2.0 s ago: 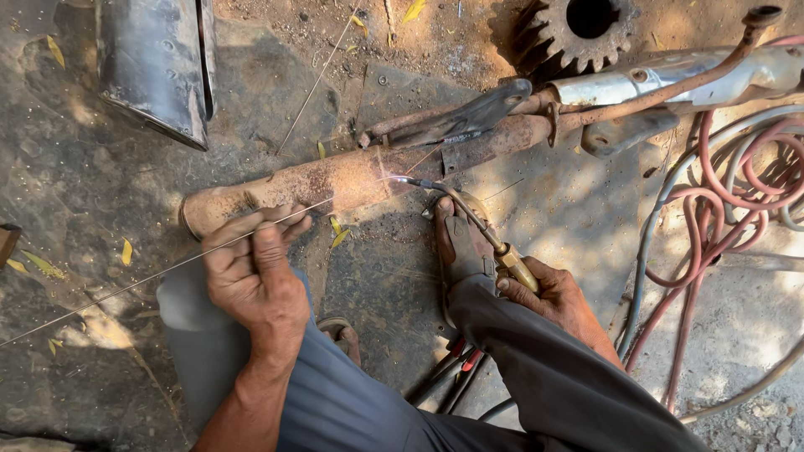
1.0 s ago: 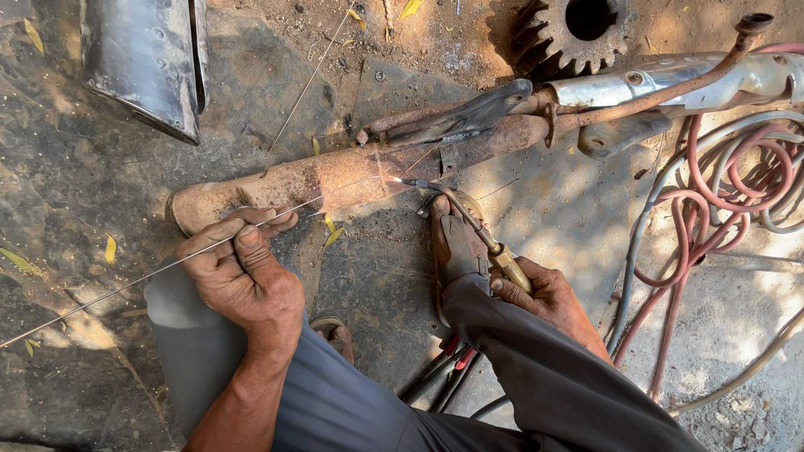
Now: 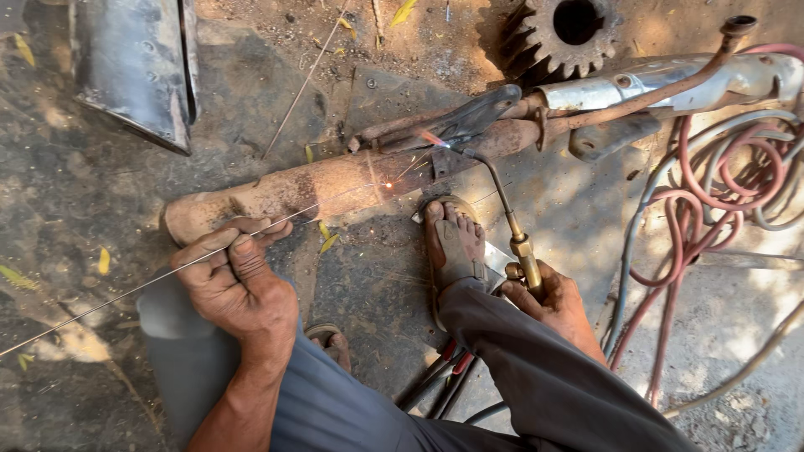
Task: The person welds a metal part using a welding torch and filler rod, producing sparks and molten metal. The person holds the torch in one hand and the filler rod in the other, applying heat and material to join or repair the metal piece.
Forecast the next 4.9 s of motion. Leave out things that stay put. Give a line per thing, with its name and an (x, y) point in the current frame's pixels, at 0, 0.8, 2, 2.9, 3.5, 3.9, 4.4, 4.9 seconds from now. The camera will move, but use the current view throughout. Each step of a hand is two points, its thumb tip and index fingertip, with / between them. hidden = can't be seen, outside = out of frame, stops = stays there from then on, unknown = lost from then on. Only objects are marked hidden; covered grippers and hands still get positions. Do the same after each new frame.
brass gas welding torch: (521, 245) (509, 247) (508, 249) (505, 250) (503, 246) (502, 246) stops
long thin filler rod: (186, 265) (225, 245) (231, 231) (235, 227) (240, 223) (239, 226) stops
left hand: (244, 235)/(227, 236) (288, 219)/(272, 216) (277, 213)/(263, 210) (276, 213)/(263, 207) (277, 212)/(265, 206) (280, 211)/(268, 206) (282, 209)/(270, 204) (284, 210)/(274, 203)
right hand: (507, 283)/(505, 277) (500, 284)/(507, 279) (499, 278)/(501, 279) (495, 275)/(497, 277) (494, 273)/(498, 275) (493, 273)/(495, 274) (490, 277)/(490, 277) (489, 277)/(488, 278)

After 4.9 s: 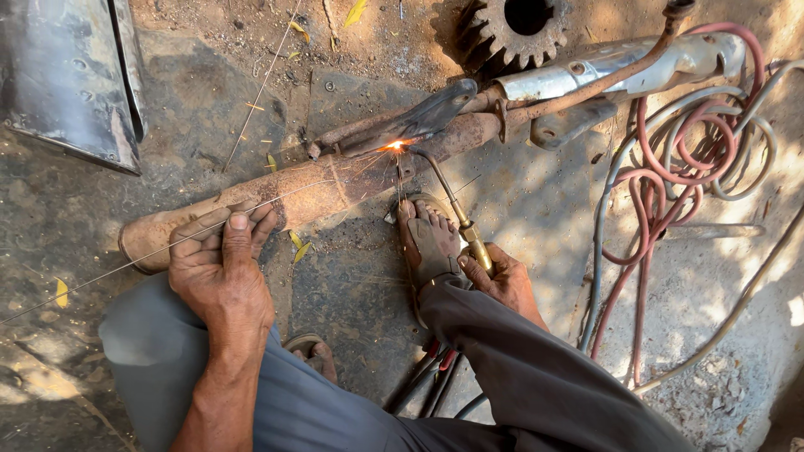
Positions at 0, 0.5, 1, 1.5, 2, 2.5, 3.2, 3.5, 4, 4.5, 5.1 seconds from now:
long thin filler rod: (186, 239) (199, 224) (183, 233) (181, 234) (170, 236) (165, 242) (173, 243) (176, 244) stops
left hand: (237, 215)/(226, 208) (235, 210)/(222, 205) (237, 210)/(225, 202) (238, 208)/(228, 201) (240, 208)/(230, 202) (242, 210)/(230, 206) (248, 212)/(237, 206) (246, 213)/(235, 207) (251, 213)/(242, 207) (254, 216)/(245, 209) (257, 212)/(248, 205)

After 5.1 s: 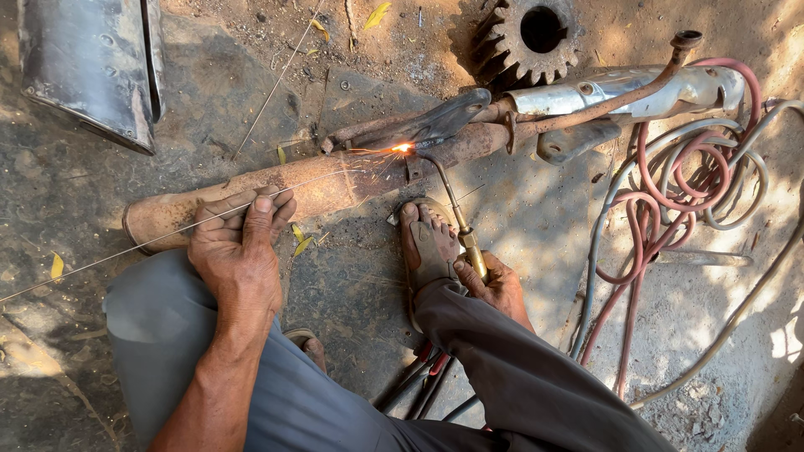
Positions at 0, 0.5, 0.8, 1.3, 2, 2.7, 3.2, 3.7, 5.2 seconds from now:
long thin filler rod: (188, 227) (193, 229) (193, 229) (192, 226) (197, 223) (188, 227) (183, 228) (173, 233) (196, 223)

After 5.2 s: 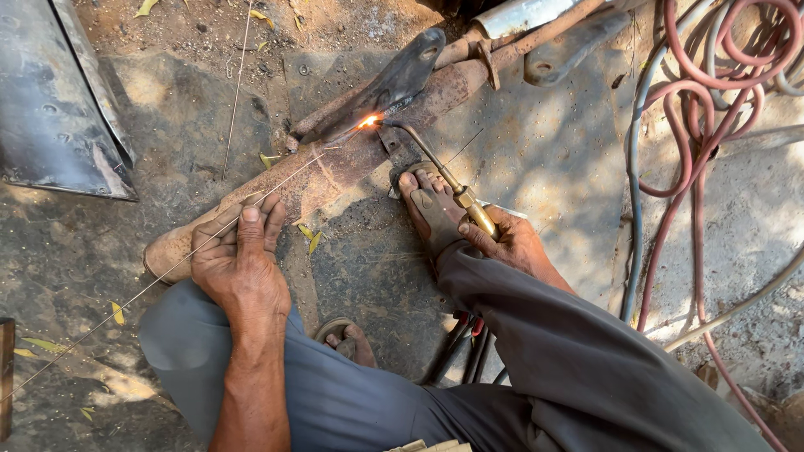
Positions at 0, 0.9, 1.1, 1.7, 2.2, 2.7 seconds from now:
long thin filler rod: (192, 252) (179, 265) (175, 268) (170, 276) (168, 279) (164, 280)

